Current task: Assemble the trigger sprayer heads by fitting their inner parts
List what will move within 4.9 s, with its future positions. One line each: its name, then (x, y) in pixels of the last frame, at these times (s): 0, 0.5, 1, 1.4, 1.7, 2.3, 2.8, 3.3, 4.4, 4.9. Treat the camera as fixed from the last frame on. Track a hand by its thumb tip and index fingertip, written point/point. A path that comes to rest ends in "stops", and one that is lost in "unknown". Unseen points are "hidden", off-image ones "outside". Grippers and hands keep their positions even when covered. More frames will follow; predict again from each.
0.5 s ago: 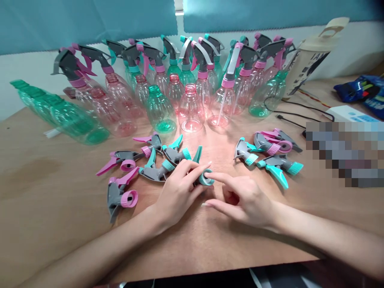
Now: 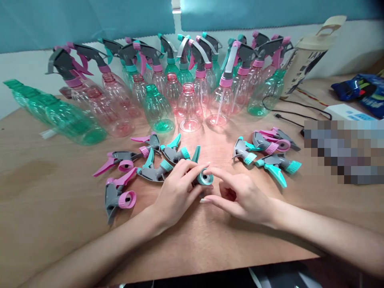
white gasket disc: (206, 177) (205, 176) (208, 179) (209, 179) (212, 176) (215, 171) (215, 167) (206, 175) stops
left hand: (202, 180)/(209, 165) (200, 179)/(209, 164) (205, 184)/(213, 172) (205, 183)/(212, 175) (206, 185)/(212, 179) (199, 178)/(208, 169) (199, 178)/(206, 169) (201, 180)/(208, 169) (202, 180)/(210, 168) (204, 180)/(213, 167)
right hand: (207, 201)/(203, 172) (209, 190)/(204, 172) (209, 195)/(205, 179) (209, 194)/(205, 177) (206, 196)/(203, 182) (212, 179)/(223, 177) (216, 186)/(217, 173) (216, 185)/(210, 179) (215, 182)/(208, 174) (217, 181)/(209, 174)

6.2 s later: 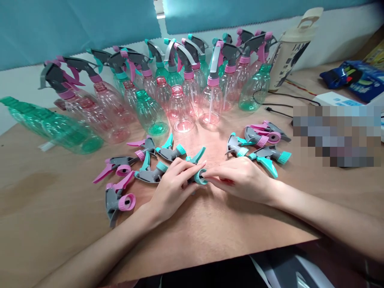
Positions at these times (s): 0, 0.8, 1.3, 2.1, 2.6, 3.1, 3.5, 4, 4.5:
teal and grey trigger sprayer head: (198, 174) (198, 172) (276, 134) (270, 145) stops
pink and grey trigger sprayer head: (118, 198) (118, 198) (118, 198) (118, 198) (112, 213) (103, 219) (178, 190) (199, 174) (196, 170)
white gasket disc: hidden hidden hidden hidden hidden (109, 219) (183, 192) (204, 174) (201, 172)
left hand: (199, 182)/(208, 163) (198, 179)/(204, 164) (260, 142)/(281, 125) (232, 181)/(237, 171) (119, 225)/(113, 201) (107, 227)/(110, 216) (187, 200)/(181, 183) (203, 181)/(206, 169) (203, 180)/(202, 167)
right hand: (211, 177)/(206, 179) (213, 179)/(205, 172) (361, 133)/(351, 124) (253, 152)/(250, 129) (221, 165)/(218, 141) (230, 166)/(227, 153) (202, 165)/(199, 158) (211, 171)/(208, 171) (207, 181)/(202, 169)

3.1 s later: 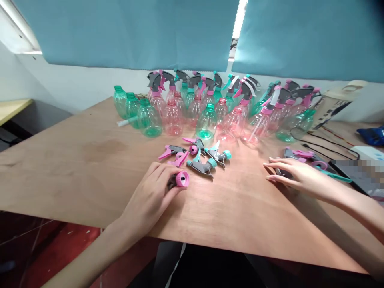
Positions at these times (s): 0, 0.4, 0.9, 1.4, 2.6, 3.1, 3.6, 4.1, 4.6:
pink and grey trigger sprayer head: (178, 178) (236, 176) (245, 173) (245, 169) (249, 172) (250, 172) (252, 174) stops
white gasket disc: (183, 179) (241, 178) (250, 175) (248, 172) (253, 174) (254, 174) hidden hidden hidden
left hand: (182, 184)/(184, 178) (244, 185)/(241, 171) (248, 180)/(253, 171) (249, 179)/(250, 168) (248, 178)/(260, 161) (250, 179)/(262, 161) (254, 182)/(261, 178) (257, 184)/(260, 184) (257, 181)/(262, 176)
right hand: (269, 177)/(264, 167) (263, 161)/(259, 157) (262, 171)/(258, 172) (257, 178)/(252, 169) (251, 188)/(250, 171) (253, 186)/(251, 172) (254, 184)/(251, 175) (255, 183)/(257, 182) (258, 176)/(271, 188)

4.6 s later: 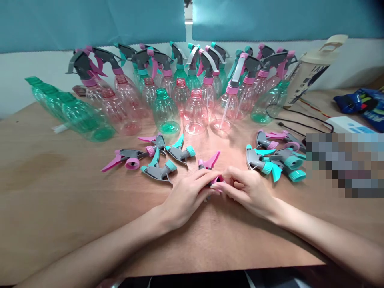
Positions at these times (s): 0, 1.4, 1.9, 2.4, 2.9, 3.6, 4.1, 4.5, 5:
white gasket disc: hidden (232, 169) (229, 174) (226, 180) (223, 180) (224, 188) (217, 181) (218, 185) (217, 185)
left hand: (218, 188)/(224, 179) (210, 187)/(222, 173) (215, 187)/(224, 172) (220, 189)/(225, 173) (217, 189)/(223, 171) (223, 197)/(233, 178) (212, 188)/(221, 171) (211, 192)/(223, 173) (211, 191)/(226, 173)
right hand: (217, 184)/(232, 194) (223, 163)/(224, 169) (225, 169)/(228, 165) (224, 175)/(216, 155) (227, 166)/(216, 151) (221, 187)/(215, 176) (235, 180)/(237, 169) (231, 187)/(225, 174) (227, 187)/(220, 164)

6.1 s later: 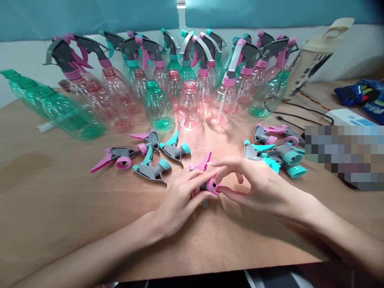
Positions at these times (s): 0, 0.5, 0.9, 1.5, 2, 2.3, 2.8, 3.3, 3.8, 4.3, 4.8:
pink and grey trigger sprayer head: (209, 182) (209, 176) (209, 177) (208, 166) (261, 129) (266, 139) (282, 133) stops
white gasket disc: (214, 184) (213, 179) (214, 180) (216, 171) (270, 134) hidden hidden hidden hidden hidden hidden
pink and grey trigger sprayer head: (118, 157) (118, 157) (118, 157) (118, 157) (118, 157) (118, 157) (118, 157) (110, 165) (114, 164) (115, 171) (163, 222)
left hand: (212, 192)/(223, 175) (208, 185)/(219, 167) (211, 187)/(220, 171) (213, 177)/(221, 162) (266, 138)/(283, 127) (268, 139)/(281, 140) (190, 140)/(194, 140) (106, 171)/(118, 157) (96, 177)/(110, 166) (113, 170)/(115, 171) (170, 245)/(175, 218)
right hand: (222, 186)/(212, 167) (220, 180)/(217, 171) (219, 183)/(214, 178) (226, 154)/(227, 147) (208, 180)/(214, 180) (204, 184)/(217, 184) (244, 154)/(242, 152) (249, 151)/(242, 136) (234, 153)/(236, 135) (202, 165)/(203, 151) (205, 179)/(201, 176)

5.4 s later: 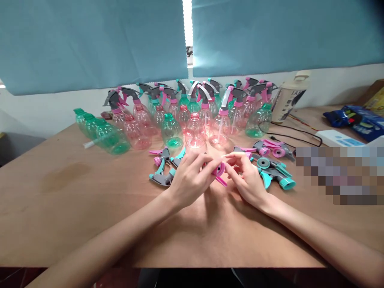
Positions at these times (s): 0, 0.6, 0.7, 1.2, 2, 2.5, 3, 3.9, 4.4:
pink and grey trigger sprayer head: (217, 170) (209, 181) (209, 182) (207, 183) (206, 184) (206, 183) (207, 183) (209, 184) (211, 185)
left hand: (217, 171)/(223, 163) (217, 192)/(215, 179) (215, 193)/(215, 178) (209, 191)/(212, 182) (211, 189)/(211, 180) (211, 191)/(213, 179) (209, 188)/(216, 172) (207, 190)/(218, 178) (209, 190)/(218, 184)
right hand: (224, 165)/(225, 159) (220, 171)/(220, 166) (220, 173)/(220, 169) (216, 181)/(215, 176) (213, 193)/(211, 182) (214, 193)/(210, 182) (213, 191)/(209, 181) (212, 196)/(209, 180) (211, 194)/(208, 188)

